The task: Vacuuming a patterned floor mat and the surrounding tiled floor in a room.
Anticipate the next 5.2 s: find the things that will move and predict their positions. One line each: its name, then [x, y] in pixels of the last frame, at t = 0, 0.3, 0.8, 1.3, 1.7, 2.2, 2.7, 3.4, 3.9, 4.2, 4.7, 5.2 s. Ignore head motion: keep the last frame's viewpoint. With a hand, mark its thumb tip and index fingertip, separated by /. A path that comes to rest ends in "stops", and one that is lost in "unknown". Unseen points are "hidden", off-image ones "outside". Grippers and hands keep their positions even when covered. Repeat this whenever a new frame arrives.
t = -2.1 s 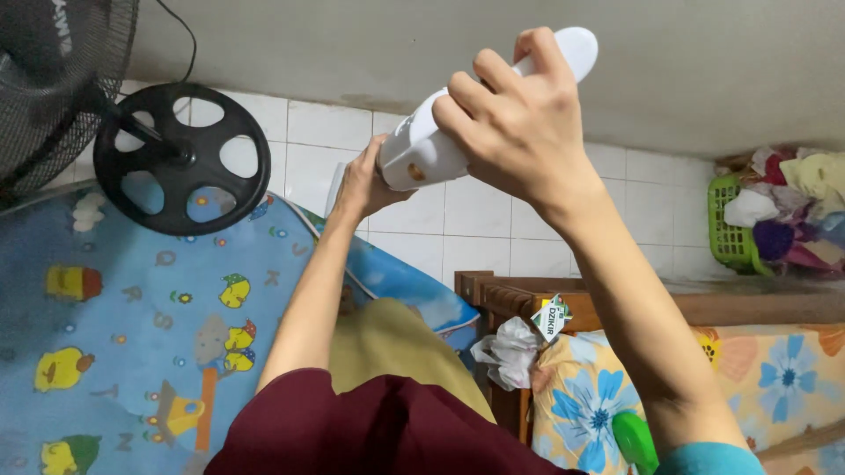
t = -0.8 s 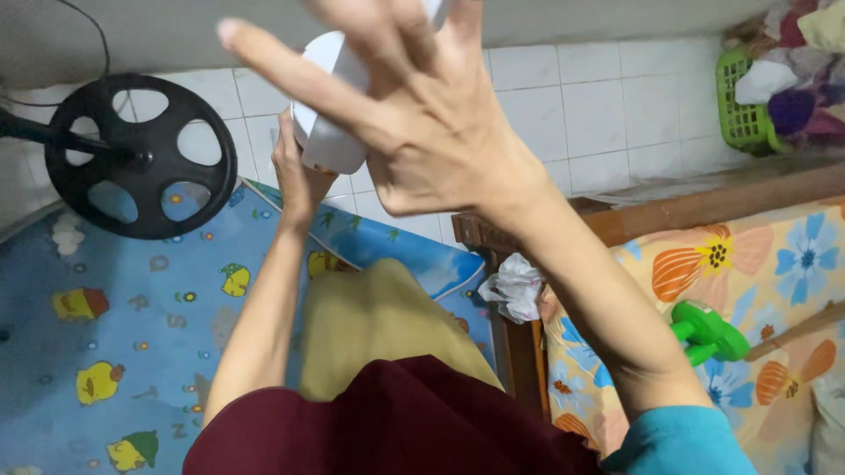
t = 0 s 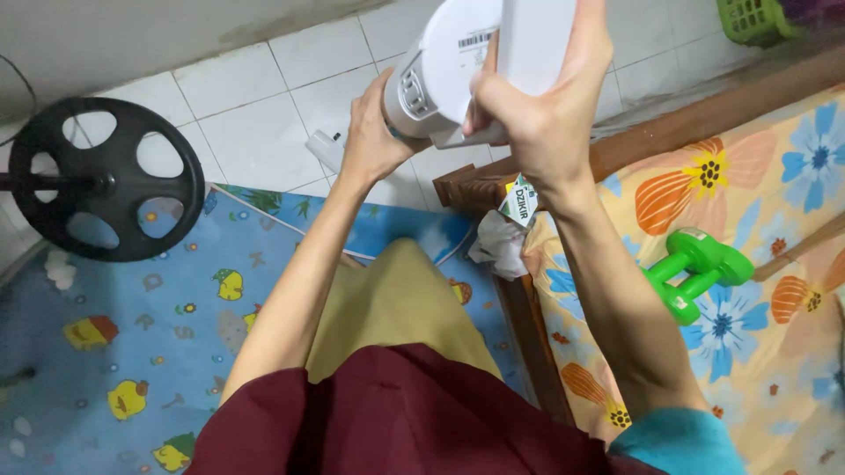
white stick vacuum cleaner: [449, 79] [470, 114] [443, 193] [454, 240] [476, 243] [439, 212] [495, 225] [514, 256] [545, 268] [574, 288] [578, 306] [495, 270]
left hand: [428, 141]/[387, 66] [452, 170]/[427, 93] [431, 207]/[424, 144] [429, 252]/[446, 189] [447, 261]/[455, 202] [433, 236]/[434, 184] [470, 244]/[455, 171] [503, 270]/[472, 209] [499, 279]/[500, 217] [517, 291]/[529, 234] [516, 293]/[532, 234] [477, 248]/[473, 194]
right hand: [483, 66]/[523, 3] [503, 152]/[533, 70] [466, 264]/[484, 198] [490, 323]/[495, 259] [507, 303]/[544, 277] [477, 224]/[491, 207] [545, 246]/[573, 247] [552, 303]/[590, 302] [648, 305]/[669, 313] [683, 340]/[708, 347] [711, 389]/[745, 401] [581, 375]/[612, 382]

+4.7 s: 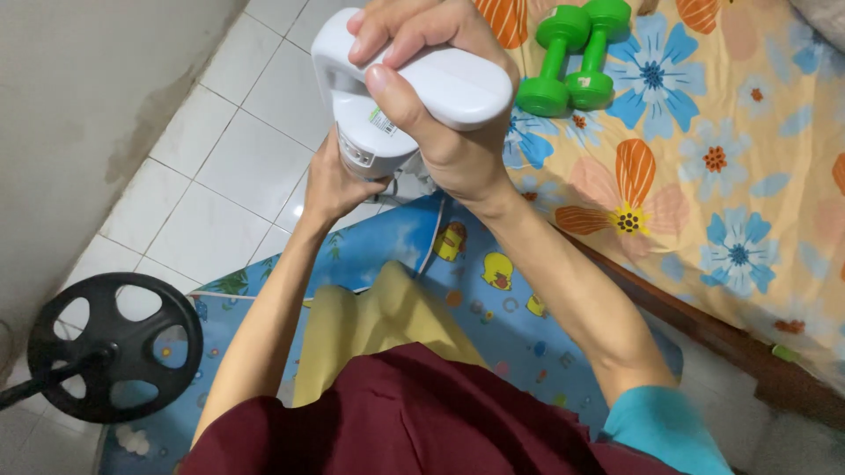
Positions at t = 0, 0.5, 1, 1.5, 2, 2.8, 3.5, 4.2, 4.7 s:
white stick vacuum cleaner: [374, 132] [276, 153] [275, 197] [284, 175] [371, 164] [331, 180] [192, 204] [95, 199] [129, 149]
left hand: [390, 178]/[356, 118] [324, 165]/[277, 123] [331, 209]/[297, 178] [343, 198]/[311, 156] [403, 203]/[361, 160] [368, 201]/[320, 170] [270, 208]/[212, 173] [191, 199]/[114, 173] [213, 166]/[131, 139]
right hand: [372, 75]/[394, 58] [263, 150]/[275, 132] [245, 205]/[253, 187] [238, 167]/[254, 153] [351, 135]/[371, 120] [314, 183]/[324, 159] [107, 235]/[98, 209] [11, 233]/outside [57, 169]/[38, 124]

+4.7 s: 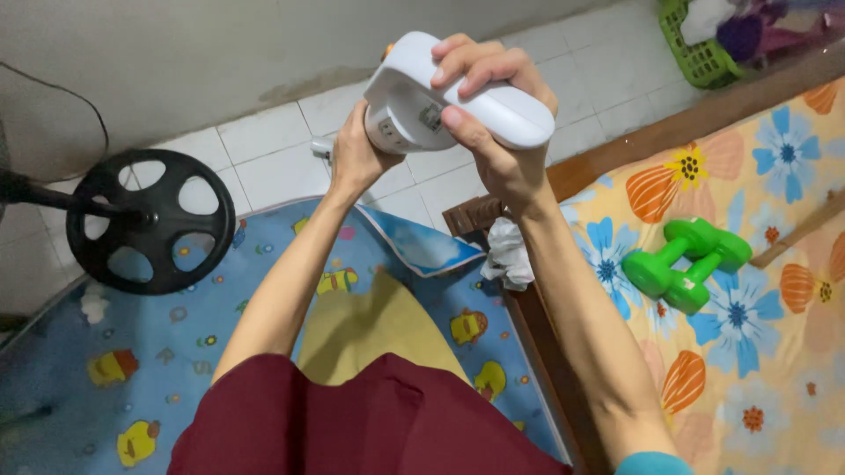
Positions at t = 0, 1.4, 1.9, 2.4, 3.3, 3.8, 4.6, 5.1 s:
white stick vacuum cleaner: [407, 116] [394, 239] [394, 314] [383, 401] outside outside outside outside
left hand: [402, 154]/[373, 102] [391, 236]/[342, 210] [346, 258]/[400, 269] [368, 321]/[395, 322] [358, 423]/[388, 419] [285, 392]/[321, 385] [299, 401]/[334, 394] [296, 407]/[329, 398]
right hand: [444, 118]/[467, 92] [455, 299]/[458, 270] [458, 395]/[468, 365] outside outside outside outside outside

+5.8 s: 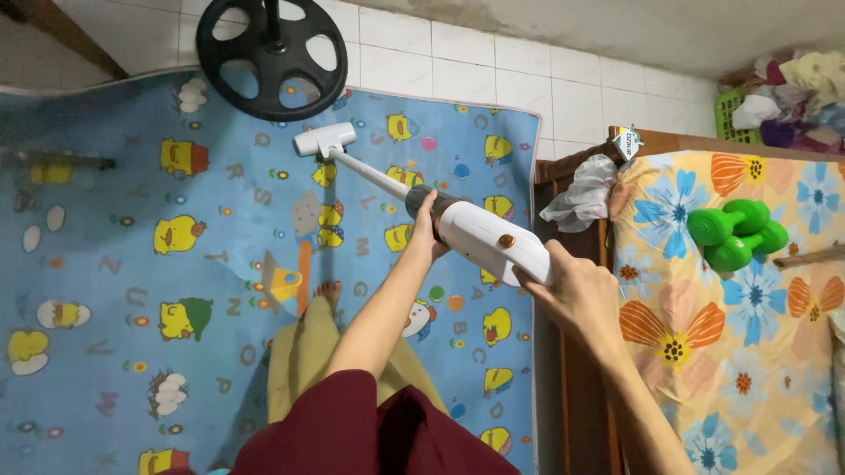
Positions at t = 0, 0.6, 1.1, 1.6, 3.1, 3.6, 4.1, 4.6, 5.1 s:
white stick vacuum cleaner: [473, 232] [452, 236] [471, 255] [456, 230] [471, 178] [494, 103] [502, 91] [494, 91] [510, 110]
left hand: [432, 188]/[457, 200] [412, 192]/[436, 198] [426, 211]/[452, 219] [398, 183]/[430, 182] [424, 149]/[467, 156] [434, 103]/[477, 105] [441, 95]/[482, 101] [432, 99]/[471, 104] [449, 112]/[483, 114]
right hand: [518, 279]/[549, 262] [491, 288]/[515, 266] [516, 311]/[544, 293] [496, 277]/[527, 259] [519, 192]/[549, 174] [556, 72]/[589, 55] [572, 50]/[609, 28] [565, 49]/[593, 24] [602, 93]/[600, 55]

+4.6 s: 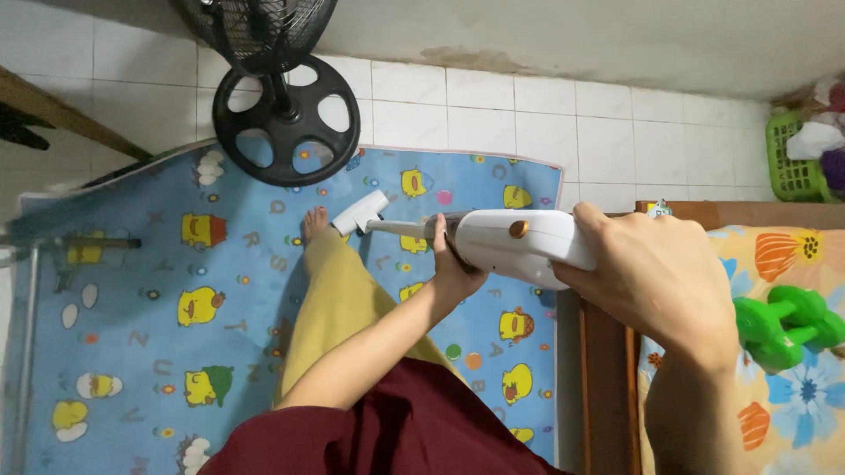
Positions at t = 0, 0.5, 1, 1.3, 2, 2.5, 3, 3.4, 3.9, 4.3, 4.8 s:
white stick vacuum cleaner: [492, 241] [512, 255] [457, 257] [439, 257] [400, 294] [434, 385] outside outside outside outside outside
left hand: [433, 216]/[475, 216] [452, 226]/[489, 223] [410, 220]/[446, 212] [401, 217]/[434, 212] [371, 236]/[404, 236] [399, 307]/[432, 309] [475, 431]/[512, 432] [475, 461]/[509, 455] [399, 455]/[436, 447] [367, 460]/[408, 458] [365, 467]/[393, 470]
right hand: [559, 265]/[594, 237] [605, 306]/[604, 255] [517, 308]/[540, 282] [493, 311]/[521, 284] [431, 381]/[462, 349] outside/[497, 466] outside outside outside outside outside

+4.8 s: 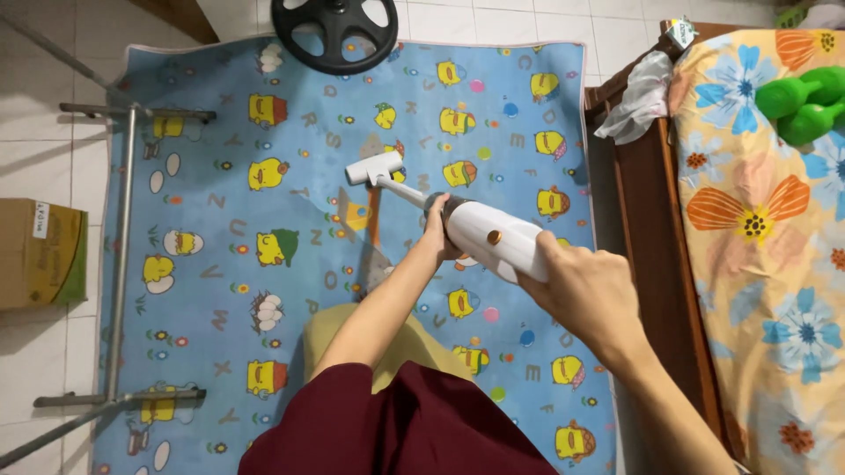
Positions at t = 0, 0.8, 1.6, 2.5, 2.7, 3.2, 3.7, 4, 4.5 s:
white stick vacuum cleaner: [475, 231] [551, 383] [531, 323] [507, 275] [514, 302] [539, 426] [550, 407] [566, 372] [566, 319]
left hand: [446, 192]/[469, 207] [512, 313]/[533, 330] [515, 263]/[522, 279] [498, 228]/[508, 249] [503, 251]/[509, 265] [527, 354]/[532, 369] [543, 341]/[545, 353] [557, 314]/[556, 331] [564, 272]/[563, 288]
right hand: [519, 271]/[548, 256] outside/[626, 463] [542, 400]/[575, 384] [502, 329]/[533, 323] [515, 363]/[547, 359] outside outside [571, 438]/[602, 445] [567, 364]/[597, 371]

